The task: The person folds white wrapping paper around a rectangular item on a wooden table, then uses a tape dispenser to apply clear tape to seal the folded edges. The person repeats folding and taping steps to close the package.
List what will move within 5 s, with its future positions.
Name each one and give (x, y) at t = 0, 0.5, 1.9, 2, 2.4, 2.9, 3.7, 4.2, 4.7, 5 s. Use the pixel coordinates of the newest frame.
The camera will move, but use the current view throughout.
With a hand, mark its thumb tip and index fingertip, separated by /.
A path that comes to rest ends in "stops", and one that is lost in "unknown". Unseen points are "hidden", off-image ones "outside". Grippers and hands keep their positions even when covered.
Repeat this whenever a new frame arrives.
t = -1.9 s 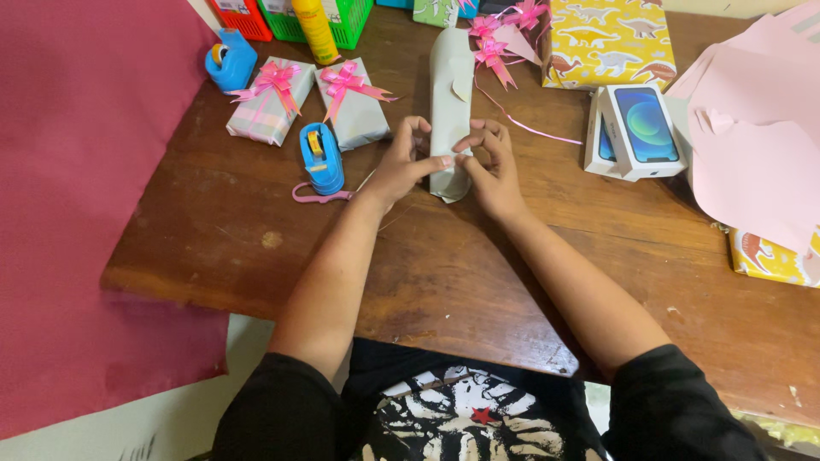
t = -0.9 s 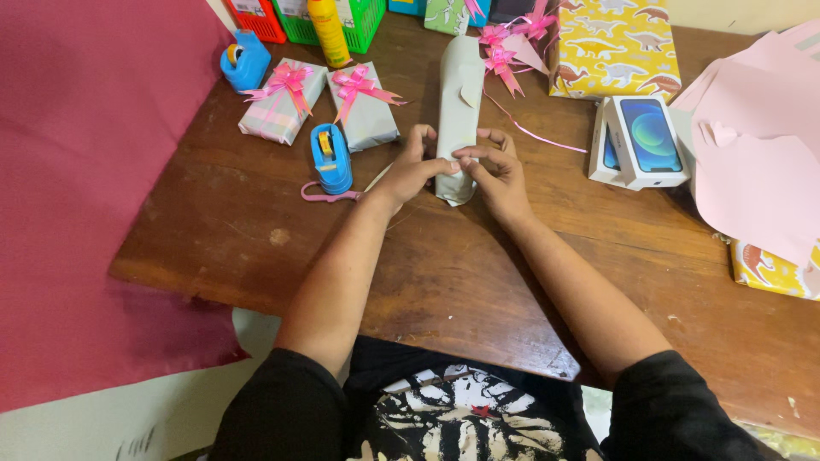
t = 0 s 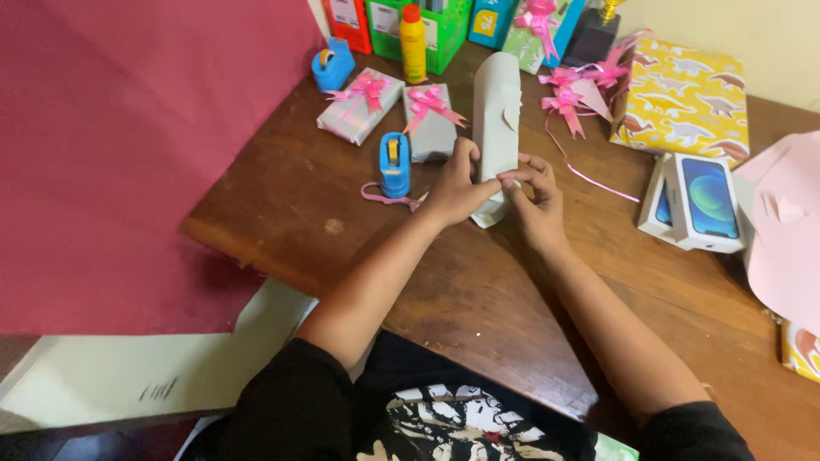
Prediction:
package wrapped in white paper: (497, 137) (462, 134) (455, 147) (456, 145) (452, 141) (460, 147) stops
left hand: (501, 183)/(473, 155) (457, 191)/(437, 164) (459, 185)/(435, 160) (455, 184)/(433, 160) (369, 165)/(361, 163) (379, 160)/(378, 171) (371, 190)/(370, 198) stops
right hand: (503, 184)/(502, 178) (462, 184)/(459, 176) (463, 176)/(460, 169) (462, 177)/(459, 170) (436, 186)/(436, 179) (382, 184)/(385, 143) (371, 175)/(374, 158) (376, 179)/(369, 160) (379, 185)/(371, 161) (376, 182)/(375, 155)

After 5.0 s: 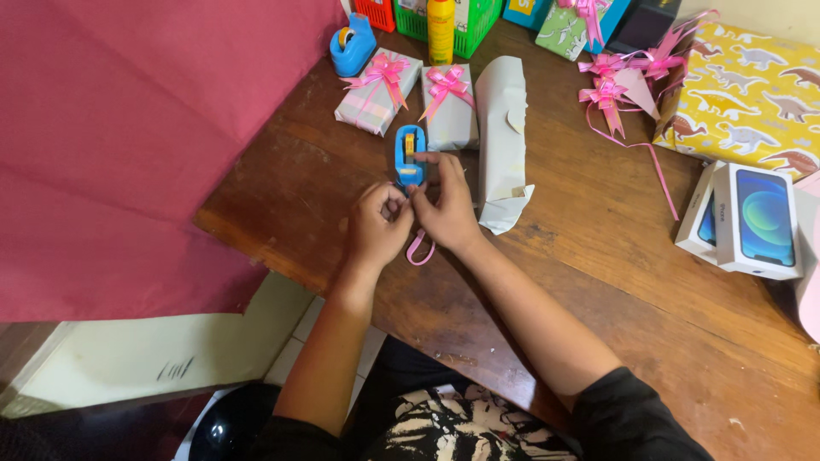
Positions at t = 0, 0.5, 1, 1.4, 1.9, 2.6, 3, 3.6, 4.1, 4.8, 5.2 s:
piece of clear tape: hidden (458, 179) (524, 177) (548, 163) (551, 175) (542, 174) (530, 172) (528, 170) (530, 176) (532, 193) (533, 200)
left hand: (411, 198)/(402, 206) (457, 181)/(444, 184) (526, 184)/(510, 185) (505, 194)/(492, 174) (550, 177)/(549, 163) (541, 181)/(530, 172) (531, 172)/(528, 171) (522, 180)/(519, 171) (527, 187)/(521, 178) (530, 198)/(522, 196) (527, 208)/(522, 202)
right hand: (413, 187)/(414, 157) (464, 171)/(461, 170) (528, 167)/(525, 163) (561, 159)/(557, 155) (554, 170)/(548, 165) (552, 169)/(545, 165) (574, 181)/(587, 161) (530, 201)/(538, 194) (526, 194)/(535, 171) (530, 203)/(528, 197) (553, 221)/(530, 199)

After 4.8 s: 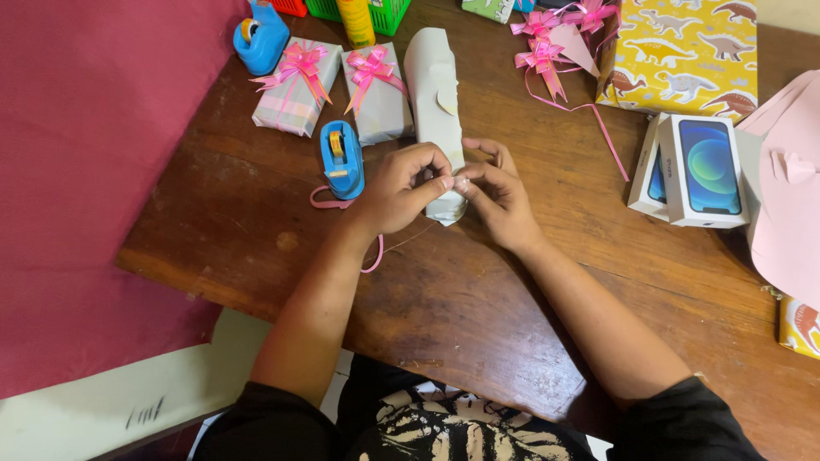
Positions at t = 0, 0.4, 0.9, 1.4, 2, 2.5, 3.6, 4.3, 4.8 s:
package wrapped in white paper: (436, 123) (434, 128) (435, 126) (435, 126) (435, 127) (434, 125) (439, 124) (436, 124) (479, 127)
piece of clear tape: (454, 177) (458, 182) (461, 183) (455, 179) (450, 173) (448, 170) (451, 165) (440, 175) (482, 159)
left hand: (451, 182)/(444, 181) (453, 193)/(448, 186) (458, 188)/(448, 189) (453, 191)/(440, 172) (444, 181)/(420, 141) (439, 179)/(410, 146) (435, 168)/(422, 162) (416, 171)/(419, 158) (430, 179)/(439, 159)
right hand: (458, 185)/(455, 180) (480, 202)/(456, 182) (467, 192)/(453, 183) (469, 192)/(453, 182) (470, 192)/(453, 182) (471, 190)/(456, 180) (466, 182)/(455, 182) (463, 192)/(463, 148) (473, 179)/(480, 153)

